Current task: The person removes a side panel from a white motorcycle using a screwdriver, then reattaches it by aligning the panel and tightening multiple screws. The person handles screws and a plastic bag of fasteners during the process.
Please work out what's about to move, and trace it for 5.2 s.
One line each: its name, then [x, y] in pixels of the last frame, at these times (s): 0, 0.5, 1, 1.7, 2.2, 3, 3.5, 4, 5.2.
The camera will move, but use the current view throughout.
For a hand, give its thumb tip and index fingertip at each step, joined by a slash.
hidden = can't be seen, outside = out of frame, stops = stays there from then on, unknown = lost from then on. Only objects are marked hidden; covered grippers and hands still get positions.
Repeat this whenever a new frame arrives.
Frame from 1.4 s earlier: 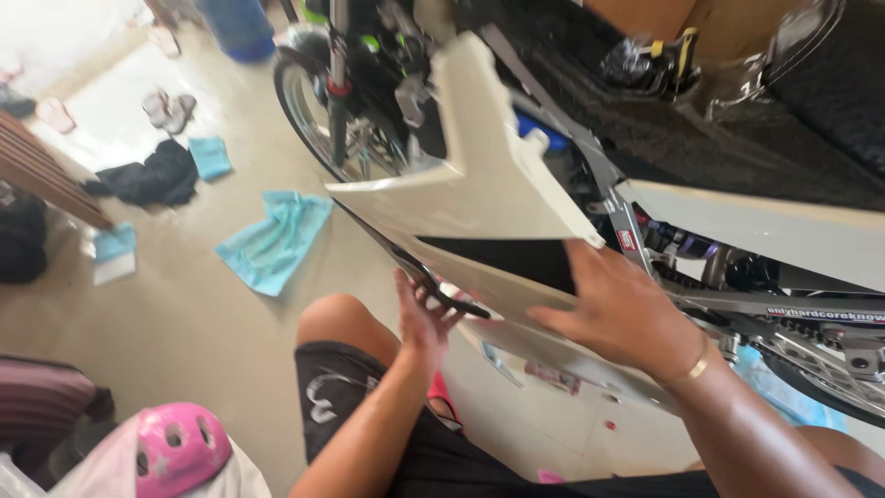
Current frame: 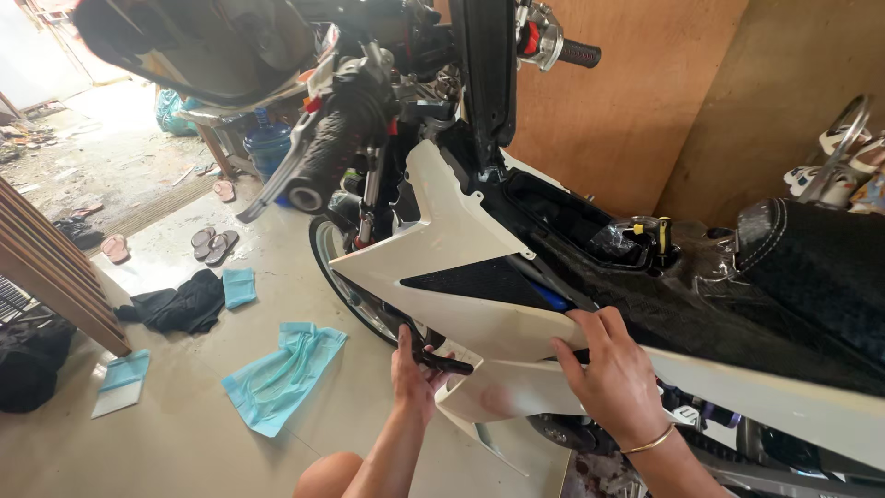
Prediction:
left hand: [402, 330]/[417, 338] [401, 325]/[418, 332] [402, 323]/[421, 329] [398, 312]/[414, 309] [383, 292]/[405, 284] [374, 284]/[384, 274] [380, 279]/[395, 265] [380, 272]/[396, 261] [422, 269]/[362, 246]
right hand: [557, 346]/[576, 317] [564, 319]/[568, 302] [575, 307]/[567, 292] [564, 308]/[564, 297] [561, 315]/[558, 298] [556, 320]/[552, 305] [570, 321]/[557, 301] [565, 322]/[553, 301] [548, 314]/[551, 292]

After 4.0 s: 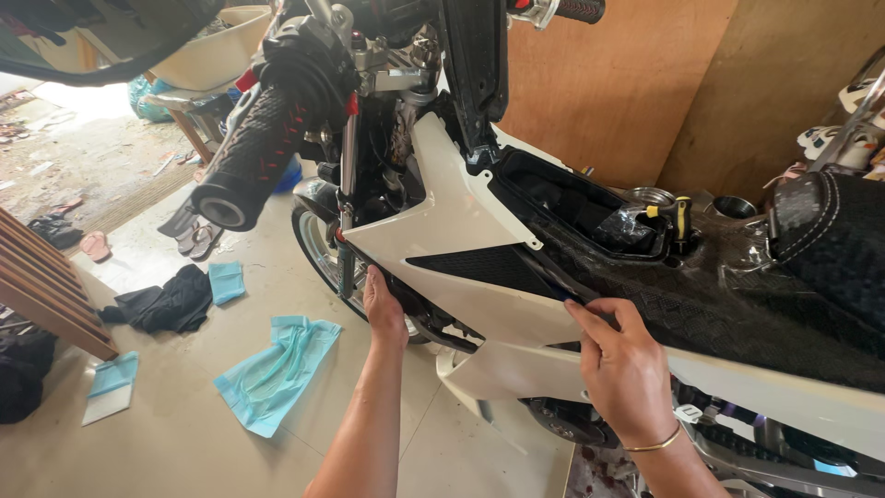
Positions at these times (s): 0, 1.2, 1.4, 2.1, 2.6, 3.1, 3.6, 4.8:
left hand: [371, 269]/[388, 255] [417, 267]/[348, 243] [414, 266]/[345, 242] [416, 265]/[342, 245] [417, 267]/[343, 241] [416, 273]/[341, 250] [415, 268]/[345, 245] [422, 273]/[354, 245]
right hand: [584, 328]/[570, 304] [565, 320]/[567, 293] [562, 292]/[575, 277] [522, 237]/[526, 223] [527, 246]/[533, 230] [528, 243]/[548, 237] [616, 286]/[619, 276] [532, 254]/[543, 245]

